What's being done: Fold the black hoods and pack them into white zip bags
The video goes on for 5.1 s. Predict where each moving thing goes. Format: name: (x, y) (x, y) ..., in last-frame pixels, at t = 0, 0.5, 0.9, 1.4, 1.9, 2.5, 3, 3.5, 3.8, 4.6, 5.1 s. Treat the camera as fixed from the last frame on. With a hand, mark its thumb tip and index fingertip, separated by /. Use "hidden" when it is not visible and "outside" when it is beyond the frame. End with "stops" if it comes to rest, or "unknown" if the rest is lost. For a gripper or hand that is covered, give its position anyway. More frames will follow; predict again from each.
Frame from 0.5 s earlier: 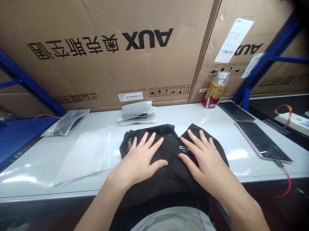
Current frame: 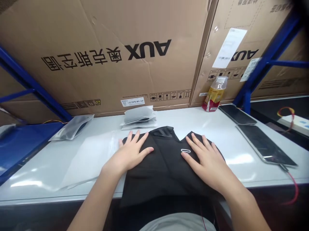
black hood: (170, 167) (163, 194) stops
frosted white zip bag: (139, 114) (139, 115) (149, 144) (144, 151) (135, 159) (145, 165) (147, 160) (141, 167) (97, 146) (88, 155) (88, 155)
black hood: hidden (142, 115) (150, 143) (144, 150) (135, 159) (146, 165) (147, 160) (169, 164) (187, 152) (161, 148) (171, 159)
left hand: (150, 145)/(147, 133) (125, 117)/(128, 113) (146, 161)/(153, 158) (135, 176)/(142, 181) (116, 182)/(128, 189) (125, 189)/(131, 189) (140, 163)/(137, 144) (134, 172)/(135, 146) (88, 159)/(89, 145) (149, 171)/(148, 142) (136, 168)/(153, 154)
right hand: (184, 152)/(186, 137) (185, 152)/(186, 137) (186, 152)/(187, 138) (148, 180)/(141, 179) (154, 158)/(151, 160) (180, 152)/(178, 153) (155, 168)/(161, 148) (185, 148)/(187, 137) (201, 139)/(202, 127) (166, 138)/(160, 129) (193, 147)/(193, 131)

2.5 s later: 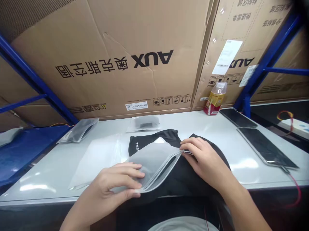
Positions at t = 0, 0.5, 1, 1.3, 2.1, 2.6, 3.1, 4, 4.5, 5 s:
frosted white zip bag: (152, 165) (154, 161) (149, 167) (107, 148) (98, 156) stops
black hood: (154, 165) (154, 161) (176, 164) (191, 153) (168, 148) (176, 160) (180, 162) (183, 155) (176, 159) (174, 159)
left hand: (135, 187)/(141, 187) (148, 163)/(144, 145) (142, 171)/(143, 148) (99, 159)/(98, 146) (157, 170)/(155, 143) (144, 168)/(159, 155) (147, 179)/(153, 179) (148, 144)/(151, 129) (141, 137)/(147, 132) (156, 137)/(161, 134)
right hand: (185, 153)/(182, 155) (162, 168)/(167, 149) (191, 148)/(192, 139) (205, 140)/(205, 130) (173, 139)/(167, 131) (197, 149)/(196, 133) (226, 157)/(219, 137) (216, 129)/(217, 128) (195, 160)/(190, 149) (199, 161)/(192, 151)

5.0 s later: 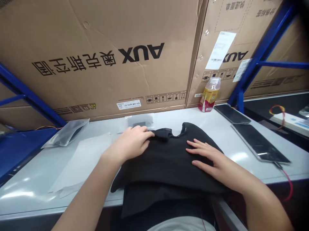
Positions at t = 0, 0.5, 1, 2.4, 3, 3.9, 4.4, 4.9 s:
black hood: (167, 160) (171, 159) (168, 159) (180, 152) stops
frosted white zip bag: (139, 122) (139, 122) (139, 122) (139, 111) (152, 151) (153, 156) (151, 157) (145, 161)
black hood: (139, 124) (139, 124) (139, 124) (139, 112) (152, 151) (156, 156) (154, 159) (151, 162)
left hand: (147, 138)/(153, 135) (165, 152)/(163, 135) (144, 150)/(140, 140) (135, 112)/(137, 112) (155, 168)/(166, 160) (141, 165)/(147, 167) (149, 175)/(155, 171) (143, 175)/(150, 174)
right hand: (192, 162)/(185, 151) (188, 159)/(181, 147) (185, 159)/(185, 142) (186, 158)/(185, 143) (182, 164)/(178, 164) (190, 169)/(189, 177) (160, 174)/(155, 175) (157, 175)/(152, 177)

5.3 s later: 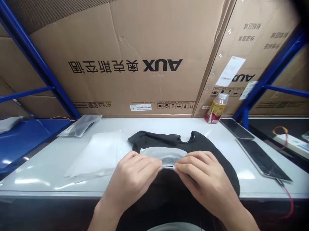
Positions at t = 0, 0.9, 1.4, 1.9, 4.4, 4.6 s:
frosted white zip bag: (163, 157) (165, 159) (165, 158) (169, 162) (101, 151) (99, 151)
black hood: (166, 159) (166, 161) (166, 160) (169, 164) hidden (187, 159)
left hand: (159, 167)/(164, 168) (170, 172)/(175, 176) (168, 170)/(173, 174) (170, 172)/(175, 174) (92, 169)/(106, 151) (182, 178)/(183, 153)
right hand: (179, 167)/(177, 171) (184, 178)/(182, 183) (179, 176)/(176, 175) (194, 176)/(192, 184) unknown

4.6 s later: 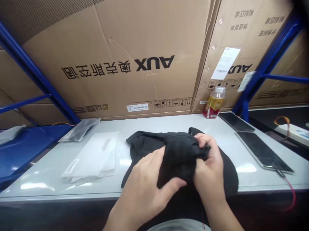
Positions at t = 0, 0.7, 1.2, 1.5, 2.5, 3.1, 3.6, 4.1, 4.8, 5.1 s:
black hood: (181, 157) (184, 151) (179, 168) (172, 168) (181, 168) (180, 167) (172, 168) (176, 167) (178, 164) (180, 164)
left hand: (173, 177)/(174, 151) (154, 159)/(161, 144) (120, 161)/(129, 164) (150, 151)/(152, 146) (157, 177)/(156, 178) (164, 149)/(165, 131) (166, 164)/(160, 138) (167, 185)/(162, 152) (164, 176)/(162, 149) (164, 177)/(162, 150)
right hand: (192, 154)/(199, 150) (189, 144)/(185, 135) (217, 146)/(218, 137) (198, 166)/(190, 150) (209, 146)/(213, 153) (207, 137)/(204, 130) (177, 151)/(173, 138) (191, 167)/(186, 147) (191, 162)/(187, 144) (201, 144)/(202, 137)

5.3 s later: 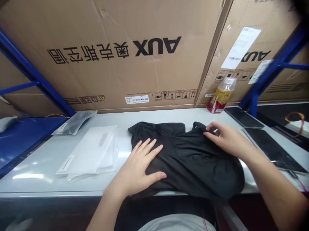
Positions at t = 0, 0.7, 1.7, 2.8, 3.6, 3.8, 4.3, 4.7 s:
black hood: (184, 162) (178, 162) (177, 160) (179, 152) (183, 154) (174, 151) (175, 153) (170, 150)
left hand: (166, 175)/(164, 146) (145, 135)/(147, 129) (139, 129)/(140, 132) (140, 145)/(151, 139) (208, 170)/(197, 148) (198, 167)/(196, 156) (157, 165)/(164, 155) (158, 165)/(163, 167)
right hand: (204, 131)/(207, 133) (205, 157)/(200, 149) (186, 129)/(184, 132) (212, 148)/(201, 139) (215, 149)/(224, 150) (197, 142)/(198, 138) (188, 148)/(200, 156) (182, 146)/(183, 141)

